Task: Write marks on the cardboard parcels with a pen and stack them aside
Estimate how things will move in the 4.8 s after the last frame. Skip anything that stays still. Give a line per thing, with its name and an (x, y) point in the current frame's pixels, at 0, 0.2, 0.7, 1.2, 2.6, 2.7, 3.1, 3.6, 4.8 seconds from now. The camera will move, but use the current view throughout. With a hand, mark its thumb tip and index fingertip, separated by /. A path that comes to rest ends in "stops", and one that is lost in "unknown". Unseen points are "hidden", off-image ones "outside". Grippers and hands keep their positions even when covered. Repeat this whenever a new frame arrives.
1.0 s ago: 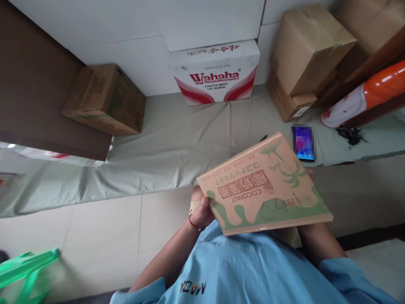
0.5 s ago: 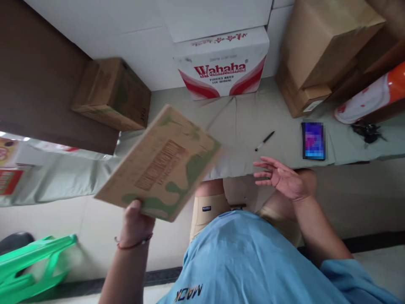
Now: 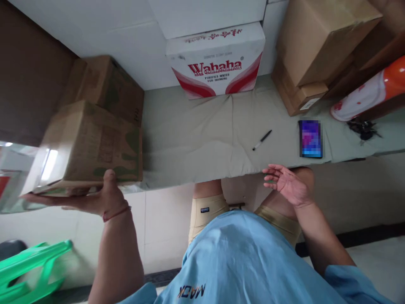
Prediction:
plain taped cardboard parcel: (326, 38) (326, 38) (326, 38) (326, 38) (326, 38) (326, 38) (319, 26) (312, 48) (233, 163)
left hand: (121, 176)/(24, 185) (128, 166)/(37, 181) (127, 169)/(42, 190) (147, 159)/(115, 149) (178, 165)/(172, 158) (178, 166)/(173, 160) (180, 166)/(175, 160) (179, 167)/(175, 162) (191, 163)/(203, 163)
right hand: (283, 172)/(270, 167) (282, 172)/(271, 168) (278, 169)/(267, 166) (275, 171)/(266, 168) (318, 68)/(388, 23) (318, 68)/(388, 23) (313, 63)/(384, 21) (364, 99)/(375, 81) (276, 190)/(272, 158)

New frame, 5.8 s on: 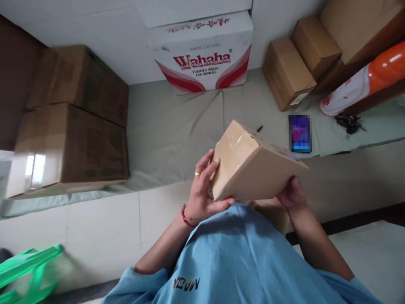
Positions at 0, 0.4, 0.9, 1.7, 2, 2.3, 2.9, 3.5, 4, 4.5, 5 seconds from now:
plain taped cardboard parcel: (254, 165) (254, 161) (254, 177) (244, 165) (229, 175) (226, 165) (226, 173) (227, 164) (225, 162) (217, 162) (217, 161)
black and white pen: (259, 129) (259, 129) (259, 129) (259, 129) (259, 129) (259, 129) (259, 129) (256, 132) (228, 101) (202, 114) (194, 115)
left hand: (235, 200)/(222, 161) (221, 187)/(214, 173) (211, 187)/(215, 165) (213, 190)/(207, 167) (198, 192)/(203, 171) (201, 190)/(191, 176) (200, 174)/(198, 163) (214, 163)/(219, 155) (217, 161)/(219, 148) (218, 160)/(209, 137) (217, 158)/(210, 140)
right hand: (295, 176)/(279, 161) (315, 178)/(292, 158) (308, 174)/(289, 153) (298, 180)/(294, 150) (254, 210)/(250, 182) (267, 198)/(278, 156) (259, 164)/(256, 158) (260, 136)/(256, 133) (219, 100)/(230, 108) (203, 114)/(205, 119) (203, 126)/(204, 130)

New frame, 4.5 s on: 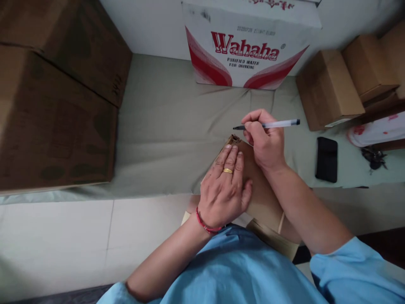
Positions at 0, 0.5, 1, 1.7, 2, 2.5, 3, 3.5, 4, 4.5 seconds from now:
plain taped cardboard parcel: (253, 186) (252, 183) (252, 183) (252, 183) (252, 183) (253, 183) (255, 181) (258, 181) stops
black and white pen: (267, 125) (261, 125) (260, 129) (261, 130) (264, 131) (267, 132) (328, 127) (291, 152) stops
black smartphone: (327, 159) (327, 159) (327, 159) (327, 159) (327, 159) (327, 159) (327, 159) (327, 159) (327, 155) (312, 159)
left hand: (249, 181)/(247, 151) (250, 178)/(243, 153) (249, 178)/(244, 154) (249, 179)/(245, 154) (249, 179)/(246, 155) (249, 179)/(245, 154) (251, 179)/(253, 162) stops
right hand: (246, 119)/(246, 125) (241, 134)/(241, 139) (240, 132)/(241, 137) (240, 133)/(242, 138) (244, 132)/(246, 138) (246, 132)/(249, 138) (290, 112)/(282, 112) (293, 154)/(296, 141) (313, 161)/(334, 165) unknown

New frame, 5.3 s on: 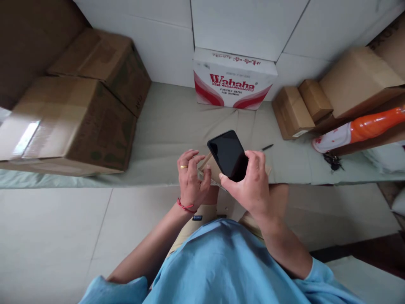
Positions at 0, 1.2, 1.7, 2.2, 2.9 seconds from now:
plain taped cardboard parcel: (217, 169) (217, 169) (217, 169) (233, 168) (226, 171)
black smartphone: (228, 155) (302, 166) stops
left hand: (206, 165)/(205, 158) (209, 201)/(210, 203) (213, 194)/(215, 195) (222, 196)/(224, 189) (203, 191)/(205, 170)
right hand: (224, 173)/(242, 153) (292, 166)/(310, 167) (253, 189)/(270, 153) (241, 201)/(251, 162) (253, 187)/(234, 185)

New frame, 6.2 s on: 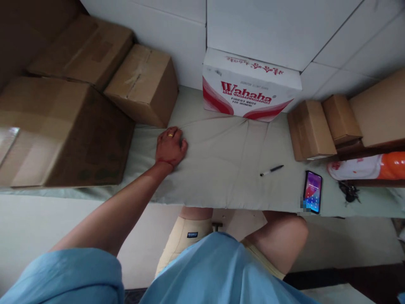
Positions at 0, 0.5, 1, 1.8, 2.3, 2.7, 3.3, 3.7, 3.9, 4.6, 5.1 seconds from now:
plain taped cardboard parcel: (383, 110) hidden hidden (228, 175) (223, 178) (236, 186) (221, 186) (230, 183) (221, 182) (238, 188) (242, 190)
left hand: (185, 140)/(185, 131) (186, 140)/(185, 131) (185, 140)/(185, 132) (186, 141)/(185, 134) (186, 141)/(187, 133) (186, 140)/(186, 135) (191, 139)/(188, 138) (177, 167)/(183, 173) (182, 187)/(188, 192) (174, 199)/(190, 201) (207, 209)/(202, 214)

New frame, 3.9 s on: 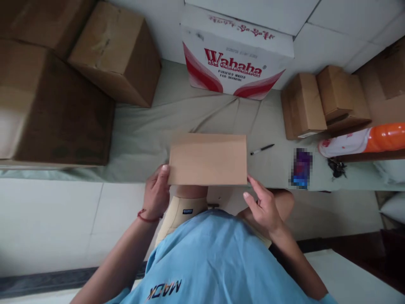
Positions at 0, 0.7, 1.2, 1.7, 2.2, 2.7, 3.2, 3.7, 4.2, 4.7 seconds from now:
plain taped cardboard parcel: (208, 160) (220, 159) (224, 160) (224, 171) (227, 152) (231, 147) (247, 140) (233, 166) (219, 174) (233, 187)
left hand: (168, 164)/(175, 170) (154, 170)/(175, 175) (192, 182)/(189, 188) (181, 180)/(180, 189) (187, 158)/(192, 151) (193, 168)/(201, 162) (219, 207)/(219, 173) (197, 194)/(186, 161) (182, 235)/(209, 188) (236, 226)/(242, 212)
right hand: (246, 194)/(243, 174) (261, 190)/(271, 163) (268, 167)/(251, 146) (264, 160)/(267, 148) (263, 158)/(263, 151) (263, 157)/(259, 156) (274, 171)/(274, 167) (278, 191)/(276, 175) (264, 188)/(255, 177) unknown

